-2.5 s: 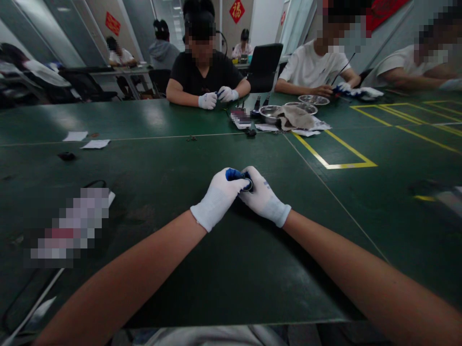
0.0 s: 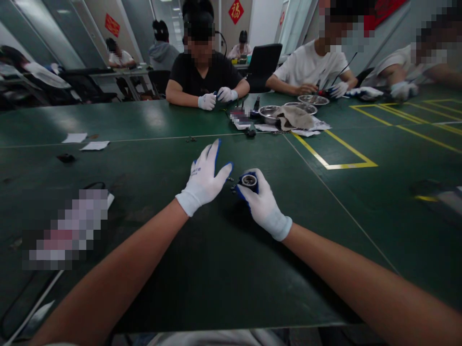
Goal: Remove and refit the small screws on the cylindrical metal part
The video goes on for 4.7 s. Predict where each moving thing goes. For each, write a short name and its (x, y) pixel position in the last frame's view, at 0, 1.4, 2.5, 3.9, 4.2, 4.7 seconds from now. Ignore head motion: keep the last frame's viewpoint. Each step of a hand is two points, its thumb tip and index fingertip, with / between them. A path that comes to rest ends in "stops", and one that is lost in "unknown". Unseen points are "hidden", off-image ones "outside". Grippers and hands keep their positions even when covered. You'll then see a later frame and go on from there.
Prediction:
cylindrical metal part with black body: (248, 183) (253, 177) (248, 179) (246, 180) (249, 179) (258, 170)
left hand: (228, 167)/(225, 146) (223, 174)/(228, 170) (243, 176)/(248, 169) (245, 178)/(243, 182) (249, 185)/(252, 182) (241, 181)/(237, 156)
right hand: (238, 185)/(243, 180) (241, 176)/(245, 176) (234, 183)/(240, 177) (237, 187)/(237, 174) (240, 185)/(241, 173) (247, 167)/(251, 166)

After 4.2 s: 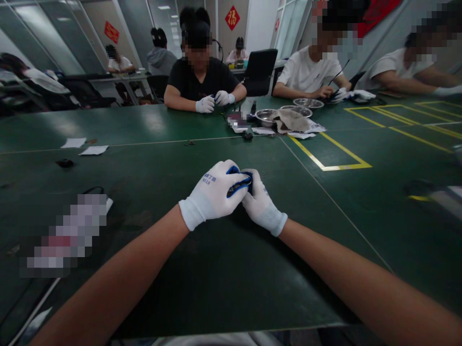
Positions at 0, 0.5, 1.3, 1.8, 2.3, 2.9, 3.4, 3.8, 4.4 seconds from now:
cylindrical metal part with black body: (246, 182) (255, 173) (264, 172) (268, 169) (281, 167) (294, 165) (289, 164) (284, 164) (250, 181)
small black piece with metal shaft: hidden hidden (241, 194) (251, 183) (262, 171) (216, 145) (195, 133) stops
left hand: (246, 188)/(249, 185) (238, 184)/(234, 160) (230, 184)/(228, 176) (238, 175)/(246, 170) (254, 177)/(257, 170) (211, 130)/(208, 125) (195, 125)/(183, 126) (212, 146)/(209, 143) (233, 174)/(242, 173)
right hand: (238, 188)/(238, 176) (244, 170)/(248, 169) (254, 163)/(259, 164) (258, 162)/(261, 162) unknown

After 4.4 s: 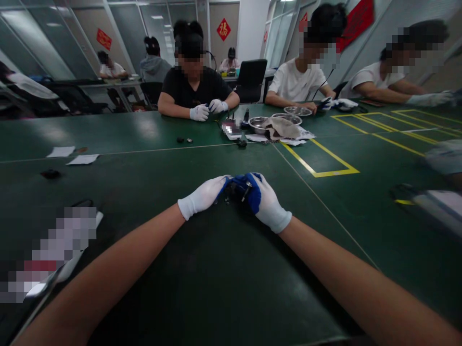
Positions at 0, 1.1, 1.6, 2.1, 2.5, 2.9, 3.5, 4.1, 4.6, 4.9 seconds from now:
cylindrical metal part with black body: (245, 189) (215, 190) (191, 180) (196, 182) (197, 182) stops
left hand: (228, 182)/(237, 181) (216, 198)/(212, 182) (197, 184)/(191, 176) (203, 186)/(196, 178) (204, 186)/(197, 178) (203, 187)/(197, 178) (205, 187)/(199, 178) stops
right hand: (245, 179)/(245, 178) (233, 188)/(227, 183) (224, 192)/(224, 191) (228, 191)/(224, 188) (229, 189)/(225, 187) (267, 183)/(263, 181) (319, 182)/(321, 180) (230, 204)/(230, 183) (228, 207)/(228, 184) (227, 207)/(226, 186)

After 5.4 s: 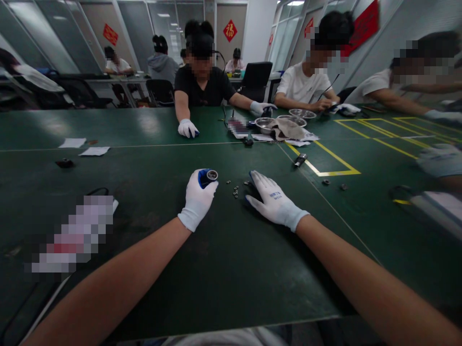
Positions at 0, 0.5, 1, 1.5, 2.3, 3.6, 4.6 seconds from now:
cylindrical metal part with black body: (211, 176) (212, 176) (212, 176) (212, 177) (213, 177) (202, 145) (206, 141)
cylindrical metal part with black body: (300, 161) (300, 161) (300, 161) (300, 161) (300, 161) (225, 141) (241, 158)
left hand: (215, 182)/(211, 173) (216, 183)/(211, 173) (216, 183)/(211, 173) (216, 182)/(212, 174) (217, 182)/(213, 174) (199, 151)/(202, 143) (233, 183)/(233, 172)
right hand: (246, 196)/(250, 174) (244, 197)/(249, 178) (244, 197)/(248, 182) (244, 198)/(246, 181) (242, 195)/(245, 174) (221, 150)/(231, 143) (235, 160)/(236, 161)

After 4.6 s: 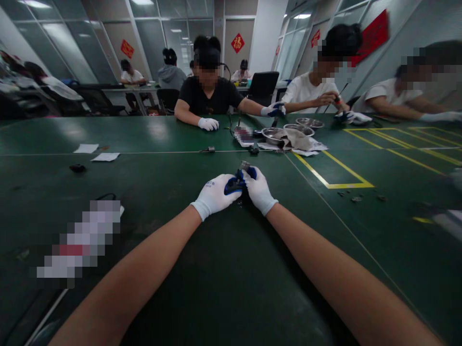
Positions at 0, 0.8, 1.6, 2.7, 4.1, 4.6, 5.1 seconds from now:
cylindrical metal part with black body: (246, 171) (251, 179) (246, 174) hidden (251, 204) stops
left hand: (237, 192)/(237, 182) (237, 184)/(234, 189) (238, 172)/(236, 168) (232, 193)/(232, 189) (233, 194)/(234, 191) (227, 196)/(226, 188) (231, 191)/(229, 191)

